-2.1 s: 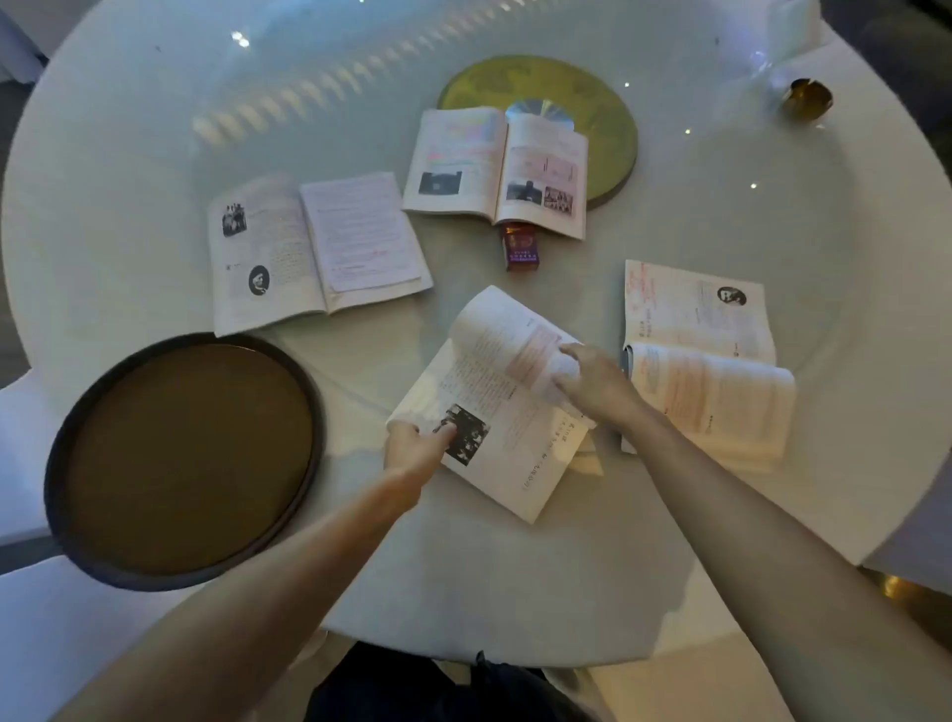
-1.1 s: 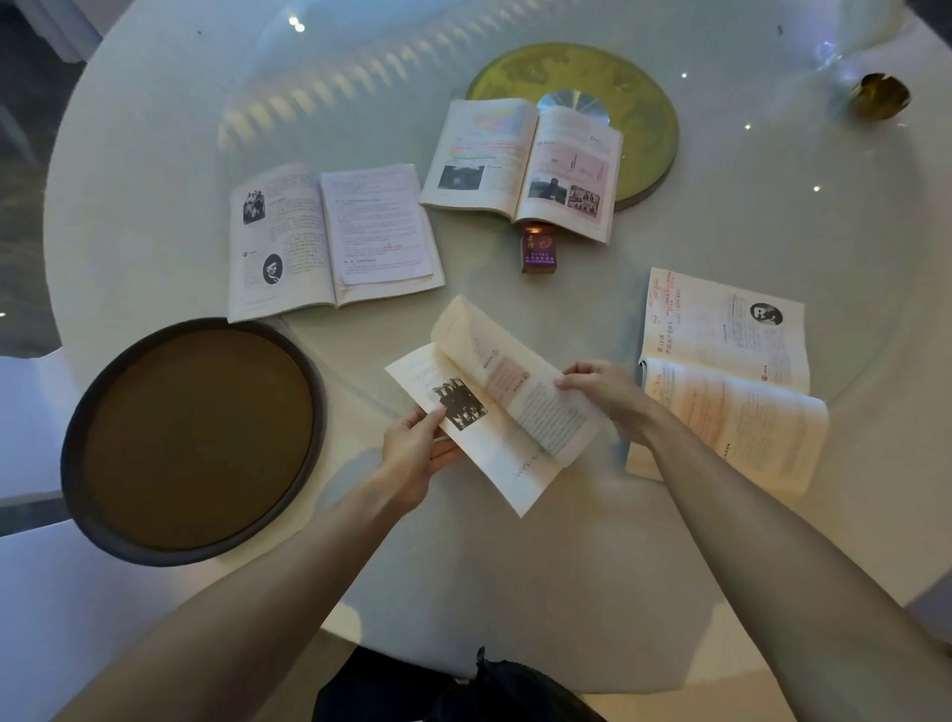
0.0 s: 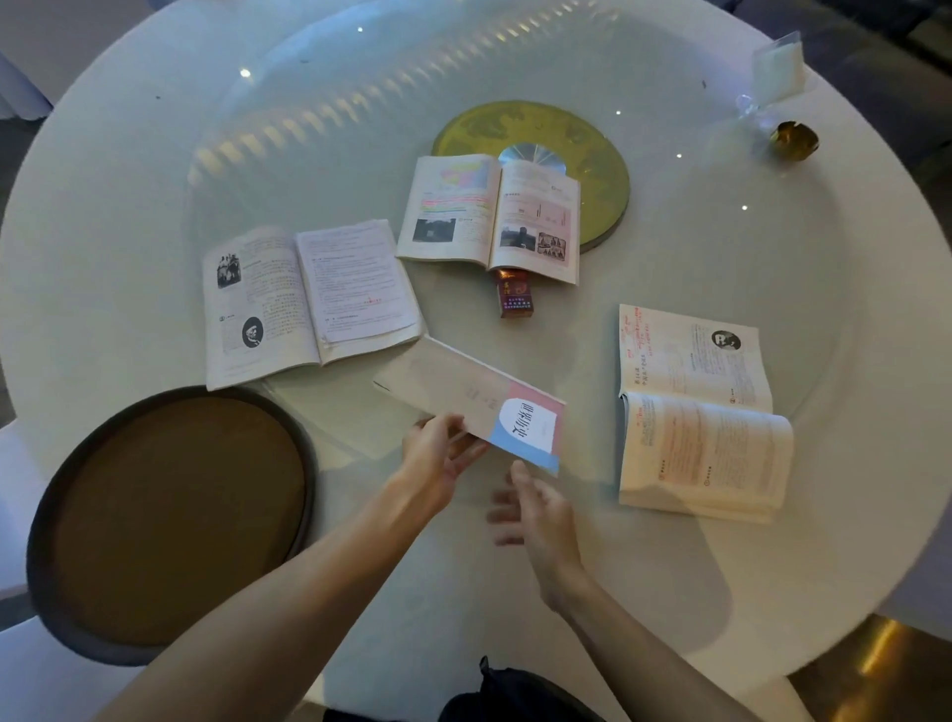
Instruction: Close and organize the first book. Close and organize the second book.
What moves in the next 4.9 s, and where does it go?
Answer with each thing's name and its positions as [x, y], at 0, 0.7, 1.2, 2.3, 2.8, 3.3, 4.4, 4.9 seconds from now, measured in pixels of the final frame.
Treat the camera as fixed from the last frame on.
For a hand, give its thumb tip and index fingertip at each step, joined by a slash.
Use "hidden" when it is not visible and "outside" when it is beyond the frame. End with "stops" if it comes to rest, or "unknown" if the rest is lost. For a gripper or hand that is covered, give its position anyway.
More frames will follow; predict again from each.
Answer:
pale world history textbook: [476, 402] [490, 464] [484, 448] [488, 419] stops
Chinese history textbook with golden relief cover: [699, 409] [699, 409] [699, 409] [697, 413] [656, 421] [606, 423] [586, 402] [574, 390]
left hand: [468, 432]/[470, 420] [429, 426]/[417, 410] [430, 433]/[436, 437] [646, 428]/[643, 436] [604, 371]/[593, 360] [569, 414]/[549, 417] [539, 389]/[538, 369] [558, 399]/[570, 408]
right hand: [519, 460]/[499, 481] [543, 456]/[540, 444] [536, 447]/[531, 433] [779, 445]/[782, 442] [713, 489]/[703, 483] [600, 497]/[594, 492] [660, 452]/[660, 449] [577, 400]/[566, 399]

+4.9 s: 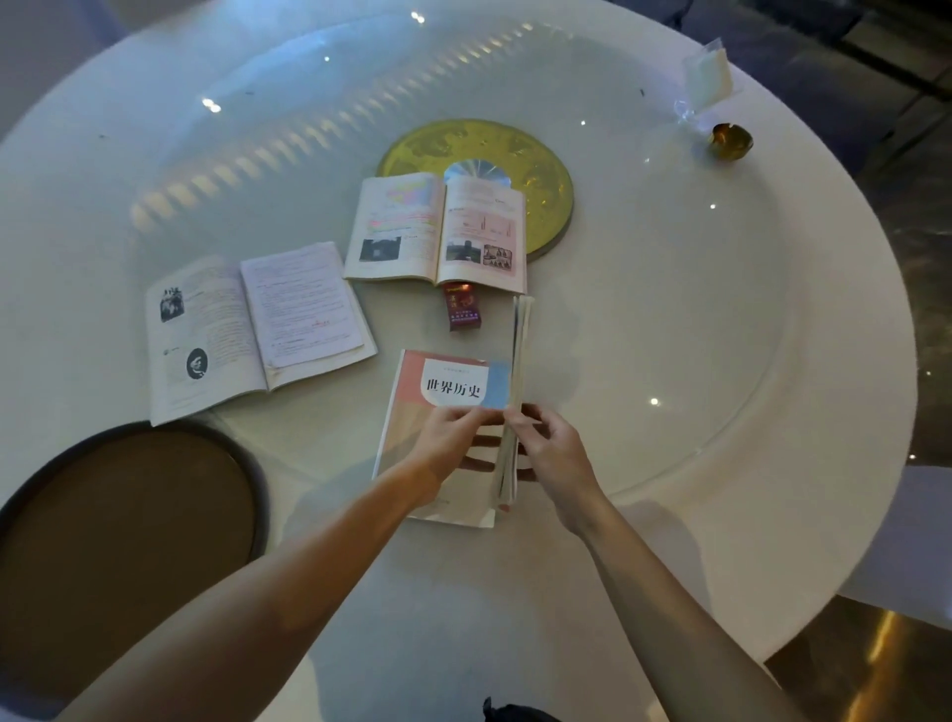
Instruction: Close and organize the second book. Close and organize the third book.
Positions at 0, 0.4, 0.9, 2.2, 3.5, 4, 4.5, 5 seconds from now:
Chinese history textbook with golden relief cover: [513, 399] [511, 401] [450, 431] [442, 439] stops
world history textbook with warship cover: [256, 329] [256, 329] [256, 329] [256, 329] [270, 334] [315, 361] [349, 380] [436, 396]
left hand: [493, 410]/[506, 418] [450, 430]/[453, 428] [396, 445]/[392, 448] [236, 345]/[216, 341] [177, 337]/[159, 323] [279, 358]/[278, 347] [275, 404]/[261, 401] [353, 400]/[351, 397]
right hand: [509, 409]/[501, 409] [531, 401]/[520, 408] [506, 435]/[497, 445] [349, 335]/[368, 330] [309, 349]/[304, 331] [299, 342]/[291, 356] [332, 371]/[326, 350] [451, 403]/[445, 395]

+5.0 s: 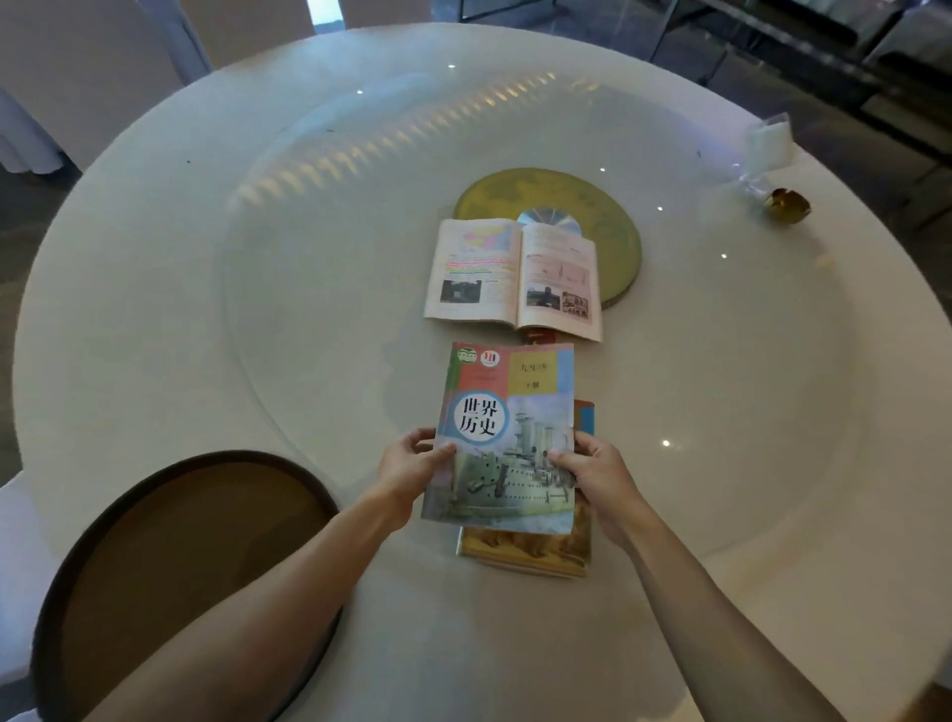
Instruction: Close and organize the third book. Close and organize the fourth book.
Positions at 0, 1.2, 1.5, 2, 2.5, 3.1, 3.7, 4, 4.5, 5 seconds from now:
world history textbook with warship cover: [503, 438] [525, 490] [519, 498] stops
Chinese history textbook with horse chariot cover: [518, 277] [518, 277] [518, 277] [517, 280] [510, 274] [506, 267] [549, 213] [564, 278] [564, 378] [546, 480]
left hand: [451, 444]/[447, 440] [485, 480]/[482, 483] [485, 378]/[470, 372] [458, 290]/[432, 300] [467, 308]/[426, 302] [485, 301]/[482, 300] [554, 249]/[559, 228] [549, 293]/[546, 275] [499, 410]/[499, 406] [491, 492]/[488, 483]
right hand: [552, 454]/[543, 445] [584, 496]/[586, 504] [596, 397]/[603, 402] [587, 305]/[596, 318] [561, 278]/[554, 293] [534, 263]/[527, 256] [556, 215]/[539, 224] [595, 266]/[575, 258] [627, 389]/[606, 383] [600, 508]/[598, 519]

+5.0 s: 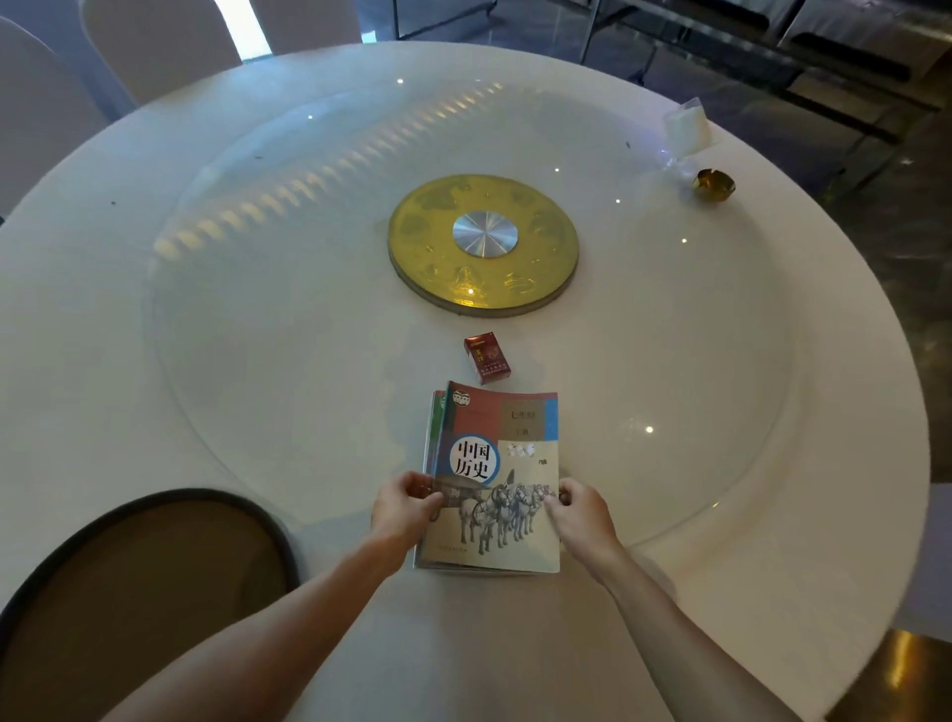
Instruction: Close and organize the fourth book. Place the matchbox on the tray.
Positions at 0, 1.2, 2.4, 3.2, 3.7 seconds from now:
Chinese history textbook with horse chariot cover: [494, 479] [486, 464] stops
small red matchbox: [486, 356] [486, 356] [433, 342] [190, 587] [201, 600]
left hand: [439, 498]/[435, 490] [435, 477]/[435, 466] [418, 344]/[415, 339] [169, 616]/[159, 607] [171, 617]/[160, 615]
right hand: [550, 501]/[550, 512] [535, 481]/[544, 497] [444, 345]/[447, 348] [196, 586]/[207, 579] [224, 582]/[238, 565]

